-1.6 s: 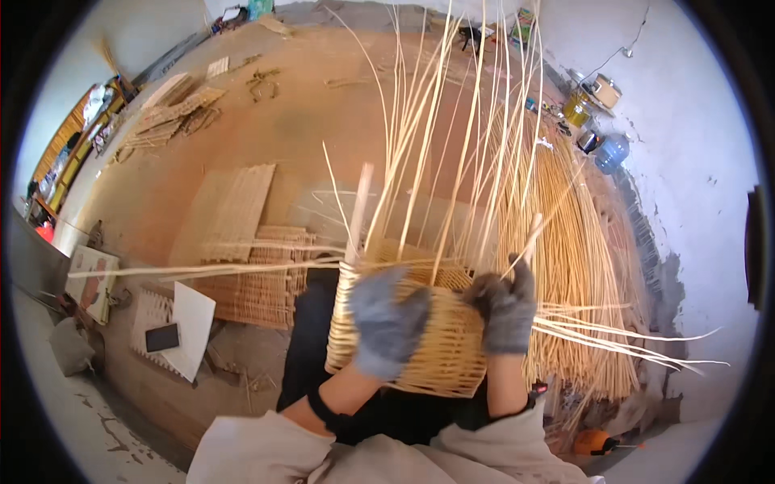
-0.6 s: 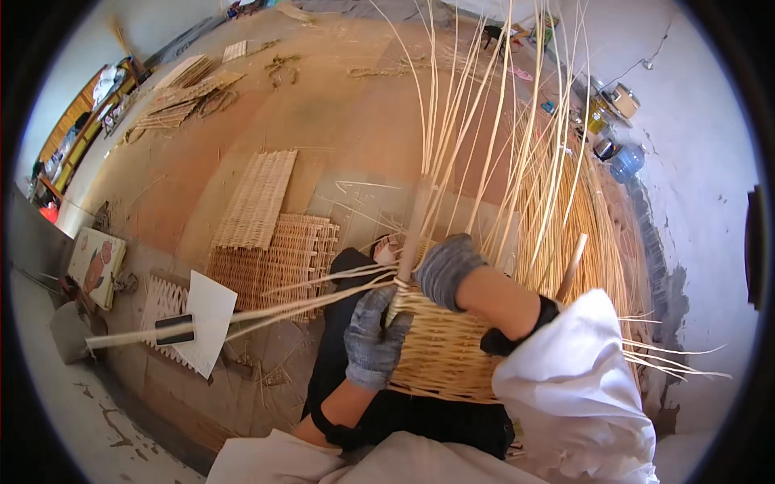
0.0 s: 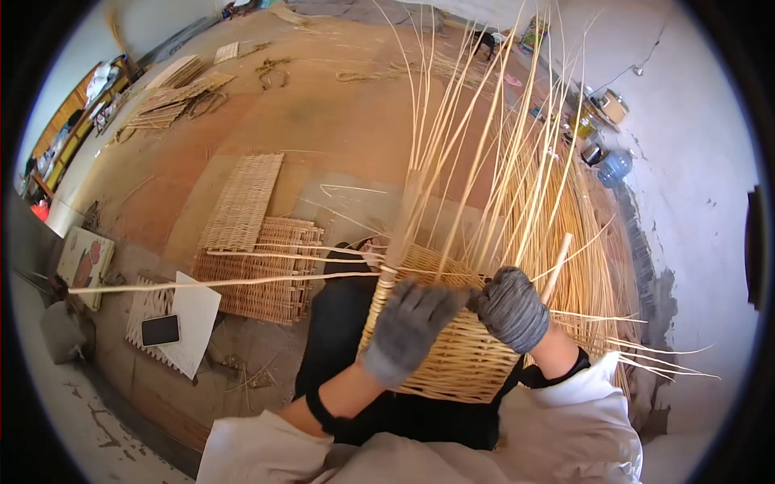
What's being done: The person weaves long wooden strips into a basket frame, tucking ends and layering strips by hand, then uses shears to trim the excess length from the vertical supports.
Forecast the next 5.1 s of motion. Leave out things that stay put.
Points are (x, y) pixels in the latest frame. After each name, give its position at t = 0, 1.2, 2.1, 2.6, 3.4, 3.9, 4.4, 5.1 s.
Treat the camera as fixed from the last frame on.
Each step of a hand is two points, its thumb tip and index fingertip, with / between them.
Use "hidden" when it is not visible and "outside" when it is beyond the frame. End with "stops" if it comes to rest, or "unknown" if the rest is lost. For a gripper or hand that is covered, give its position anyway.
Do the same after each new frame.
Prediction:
woven wicker basket frame: (446, 329) (425, 334) (434, 334) (452, 335) (421, 337) (444, 337) (432, 326) (462, 328)
left hand: (433, 309)/(446, 285) (505, 340)/(503, 305) (413, 307)/(399, 282) (406, 301)/(400, 285) (376, 309)/(367, 282) (428, 313)/(423, 282) (518, 326)/(514, 280) (401, 302)/(387, 278)
right hand: (477, 306)/(468, 293) (595, 327)/(614, 310) (486, 271)/(491, 251) (546, 304)/(561, 281) (460, 293)/(457, 272) (483, 287)/(473, 282) (544, 263)/(550, 236) (344, 338)/(339, 308)

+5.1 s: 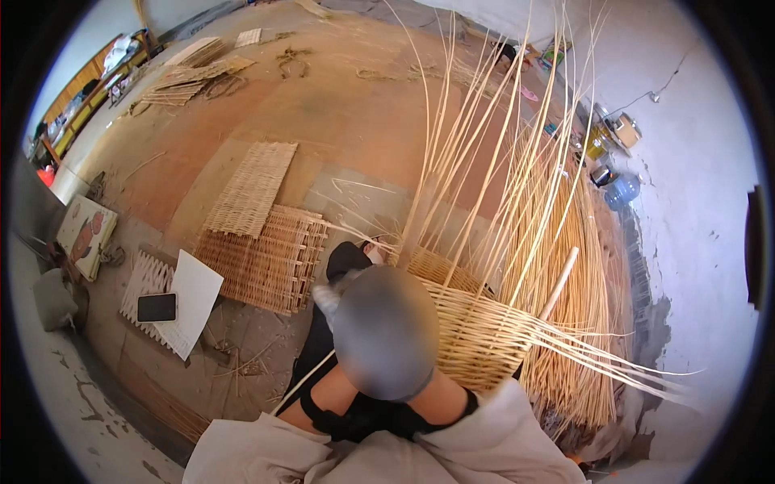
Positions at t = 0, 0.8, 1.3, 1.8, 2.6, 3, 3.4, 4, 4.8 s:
woven wicker basket frame: (466, 329) (443, 328) (429, 317) (435, 300) (419, 316) (387, 296) (448, 284) (422, 328) (380, 304)
left hand: (409, 297)/(398, 273) (405, 302)/(371, 244) (629, 426)/(601, 431) (557, 358)/(554, 344) (489, 328)/(484, 276) (485, 279)/(474, 234) (328, 227)/(328, 210) (344, 284)/(330, 259) (351, 269)/(338, 249)
right hand: (352, 327)/(350, 297) (558, 367)/(552, 358) (486, 365)/(493, 352) (472, 367)/(480, 355) (478, 362)/(485, 352) (503, 336)/(500, 332) (582, 279)/(577, 281) (537, 340)/(554, 339) (333, 243)/(347, 239)

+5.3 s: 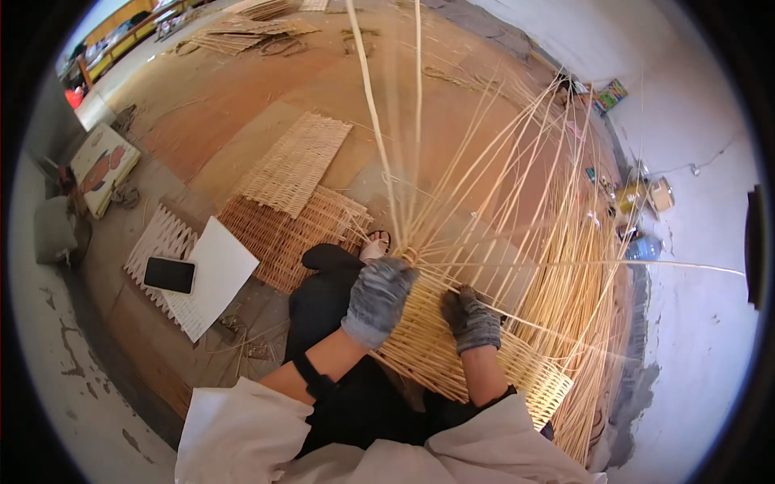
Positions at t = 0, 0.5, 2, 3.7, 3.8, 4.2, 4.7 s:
woven wicker basket frame: (454, 345) (452, 347) (455, 351) (434, 332) (447, 337) (448, 343) (454, 351)
left hand: (416, 292)/(409, 269) (450, 320)/(443, 291) (529, 388)/(539, 363) (396, 301)/(388, 266) (407, 304)/(405, 267) (439, 320)/(433, 279) (441, 311)/(441, 279)
right hand: (466, 288)/(461, 287) (496, 302)/(493, 287) (561, 374)/(567, 369) (465, 264)/(463, 261) (495, 278)/(490, 275) (503, 270)/(503, 259) (507, 313)/(504, 302)

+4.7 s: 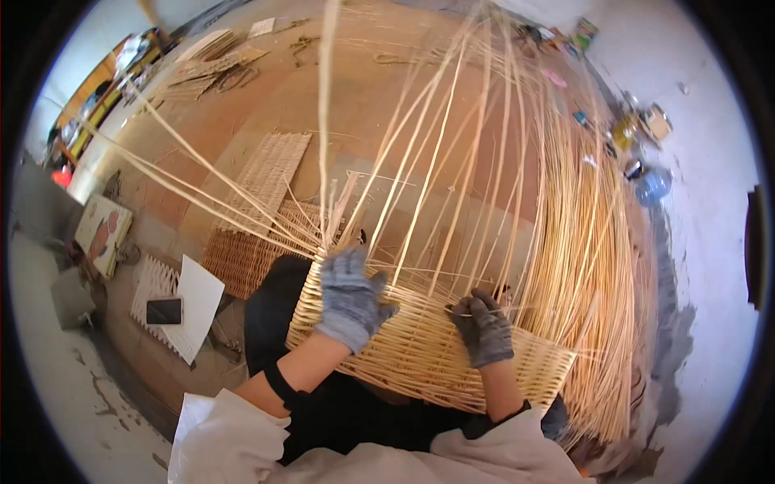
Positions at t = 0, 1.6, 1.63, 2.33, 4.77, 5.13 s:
left hand: (397, 298)/(390, 264) (521, 349)/(521, 316) (531, 352)/(534, 319) (548, 368)/(554, 340) (485, 332)/(478, 290) (523, 340)/(523, 302)
right hand: (482, 287)/(481, 274) (564, 314)/(566, 305) (564, 314)/(565, 304) (597, 339)/(594, 334) (505, 290)/(507, 276) (545, 300)/(550, 285)

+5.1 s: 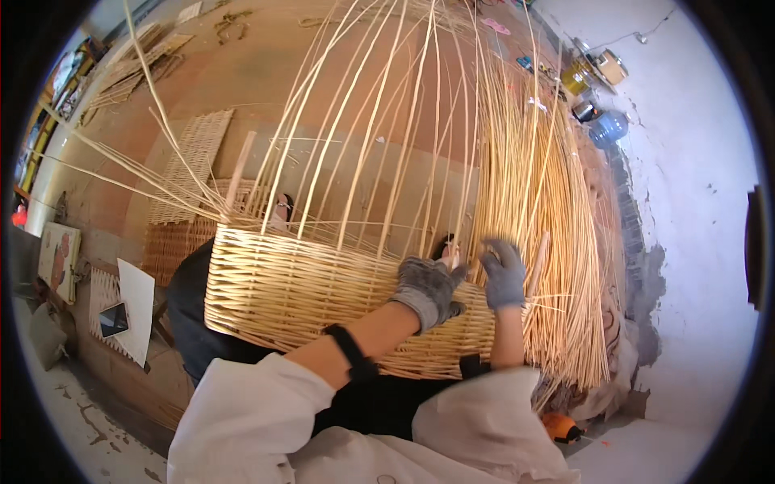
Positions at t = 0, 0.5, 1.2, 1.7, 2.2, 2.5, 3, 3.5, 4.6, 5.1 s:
woven wicker basket frame: (351, 300) (332, 302) (320, 297) (350, 304) (339, 298) (350, 294) (345, 301) (344, 289) (350, 302) (348, 301)
left hand: (462, 298)/(457, 257) (241, 255)/(229, 234) (266, 255)/(254, 231) (318, 251)/(326, 233) (334, 259)/(310, 223) (396, 277)/(383, 232) (437, 299)/(427, 265) (263, 241)/(255, 225) (298, 262)/(294, 242) (376, 267)/(361, 227)
right hand: (485, 252)/(489, 236) (434, 244)/(435, 218) (310, 188)/(302, 188) (395, 254)/(381, 231) (400, 199)/(392, 195) (414, 208)/(414, 193) (451, 241)/(456, 221) (266, 223)/(263, 214) (380, 219)/(378, 213) (434, 220)/(441, 203)

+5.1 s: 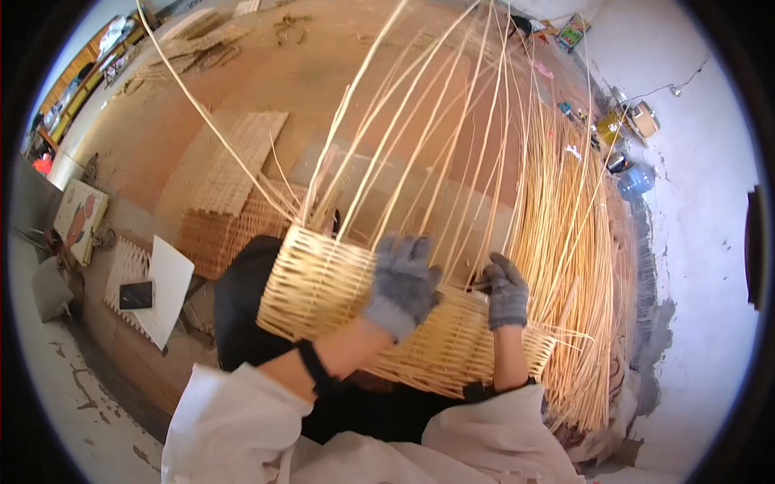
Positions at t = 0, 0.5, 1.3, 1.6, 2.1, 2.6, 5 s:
woven wicker basket frame: (400, 315) (401, 312) (405, 305) (406, 311) (409, 310) (422, 302) (402, 309)
left hand: (435, 286)/(427, 247) (332, 248)/(323, 228) (351, 237)/(347, 213) (382, 229)/(381, 194) (452, 305)/(443, 262) (322, 239)/(310, 218) (331, 239)/(333, 222)
right hand: (488, 250)/(495, 234) (507, 274)/(518, 260) (421, 253)/(419, 256) (426, 197)/(426, 184) (479, 246)/(490, 221) (299, 232)/(308, 209) (499, 256)/(497, 251)

